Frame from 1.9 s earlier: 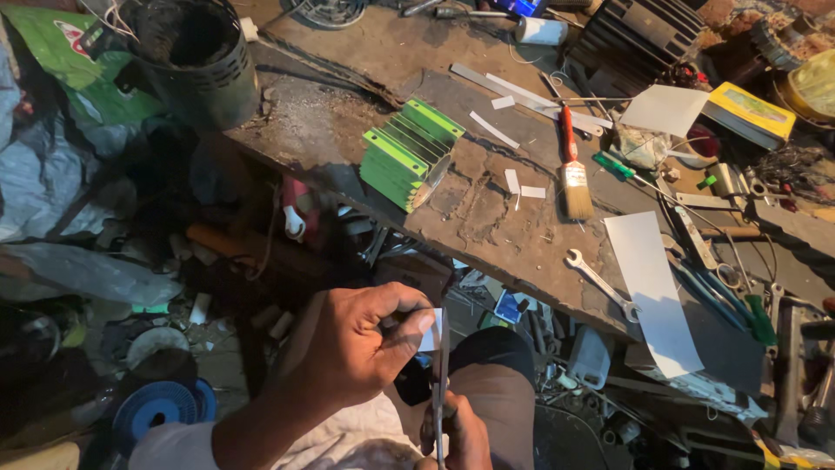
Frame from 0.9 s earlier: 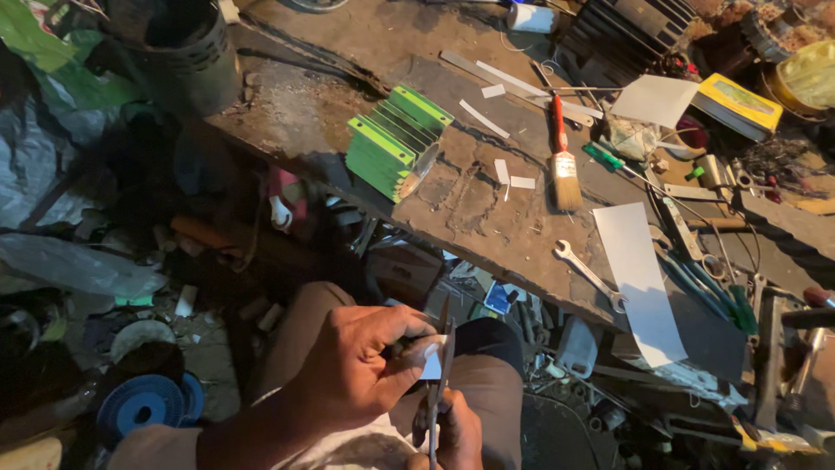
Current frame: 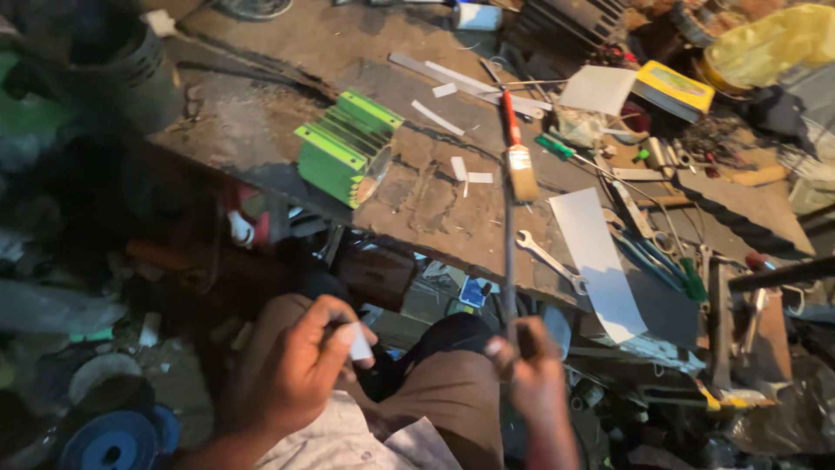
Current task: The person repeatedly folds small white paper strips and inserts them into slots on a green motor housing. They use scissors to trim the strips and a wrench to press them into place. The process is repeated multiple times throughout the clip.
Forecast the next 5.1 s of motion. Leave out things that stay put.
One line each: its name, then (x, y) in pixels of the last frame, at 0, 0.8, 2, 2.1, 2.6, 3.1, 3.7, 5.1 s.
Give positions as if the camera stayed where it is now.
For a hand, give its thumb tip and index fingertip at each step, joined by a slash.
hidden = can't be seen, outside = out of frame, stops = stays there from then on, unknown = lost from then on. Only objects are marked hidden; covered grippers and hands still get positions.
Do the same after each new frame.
black-handled scissors: (510, 294) (592, 264) stops
small white paper piece: (359, 343) (382, 368) (402, 433) (403, 439) hidden hidden hidden outside
left hand: (352, 330)/(360, 334) (375, 366)/(379, 361) (391, 442)/(395, 425) (381, 454)/(397, 433) outside/(390, 469) outside outside outside/(381, 462)
right hand: (496, 344)/(507, 340) (510, 370)/(498, 347) (400, 447)/(408, 431) (403, 453)/(411, 439) outside outside outside outside/(415, 468)

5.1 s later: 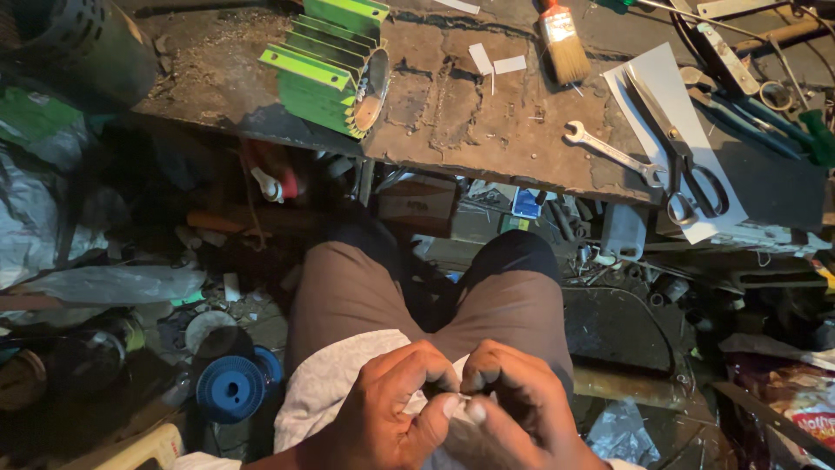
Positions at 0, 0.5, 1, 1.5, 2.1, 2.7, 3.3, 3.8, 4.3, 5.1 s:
small white paper piece: (461, 405) (472, 389) (450, 366) (459, 361) (459, 372) (457, 399) hidden hidden hidden hidden
left hand: (452, 405)/(444, 395) (459, 396)/(463, 383) (441, 365)/(445, 357) (451, 374)/(449, 356) (442, 382)/(446, 367) (441, 408)/(447, 399) (437, 451)/(441, 427) (440, 451)/(438, 426) (441, 466)/(440, 430) (457, 432)/(452, 401)
right hand: (469, 407)/(480, 396) (482, 389)/(489, 386) (472, 382)/(474, 372) (471, 368)/(475, 353) (468, 385)/(472, 380) (461, 409)/(466, 399) (466, 453)/(476, 438) (469, 463)/(475, 443) (467, 455)/(473, 422) (464, 416)/(480, 393)

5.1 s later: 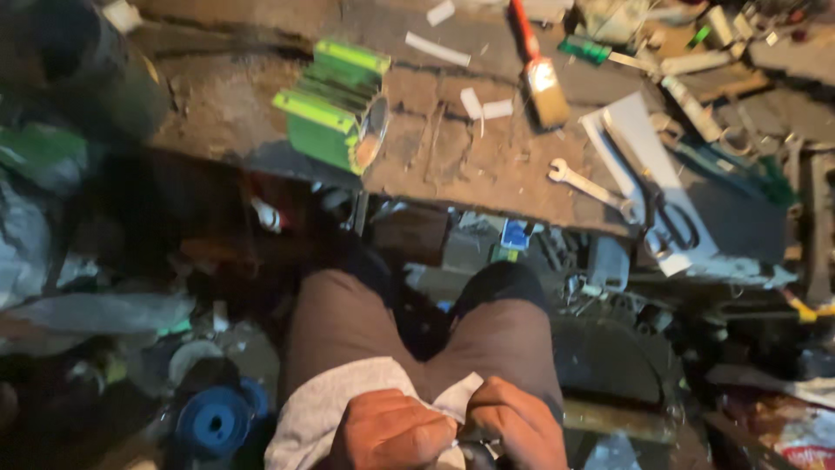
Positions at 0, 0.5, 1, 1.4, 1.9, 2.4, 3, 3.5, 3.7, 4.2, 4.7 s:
small white paper piece: hidden hidden (456, 408) (478, 333) (500, 259) (517, 200) (509, 196) stops
silver open-ended wrench: (591, 188) (591, 188) (591, 188) (591, 188) (586, 197) (590, 192) (574, 218) (570, 217) (568, 211) stops
left hand: (449, 460)/(445, 428) (453, 411)/(447, 399) (444, 402)/(437, 393) (471, 357)/(473, 353) (521, 207)/(518, 207) (513, 234)/(518, 204) (516, 242)/(524, 208) (516, 239)/(524, 199) (514, 238)/(522, 200) (511, 239)/(520, 202) (512, 232)/(514, 203)
right hand: (456, 444)/(471, 420) (472, 410)/(481, 388) (461, 402)/(471, 387) (487, 367)/(494, 362) (557, 200)/(557, 187) (563, 191)/(564, 177) (536, 205)/(553, 203) (540, 198)/(552, 195) (539, 203)/(553, 200) (536, 206)/(549, 203) (532, 193)/(546, 191)

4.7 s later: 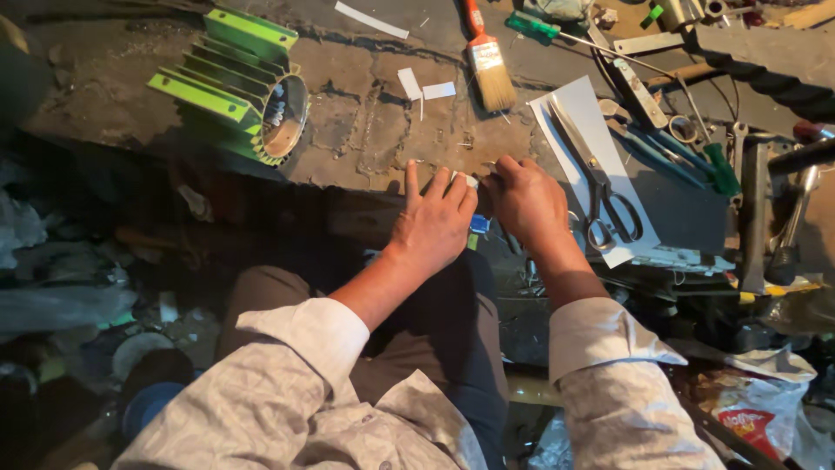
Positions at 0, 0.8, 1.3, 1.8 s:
silver open-ended wrench: (517, 198) (543, 188) (542, 187) (540, 193)
left hand: (465, 220)/(467, 189) (468, 167)/(458, 161) (466, 181)/(465, 172) (468, 203)/(468, 187)
right hand: (486, 179)/(501, 176) (504, 157)/(513, 174) stops

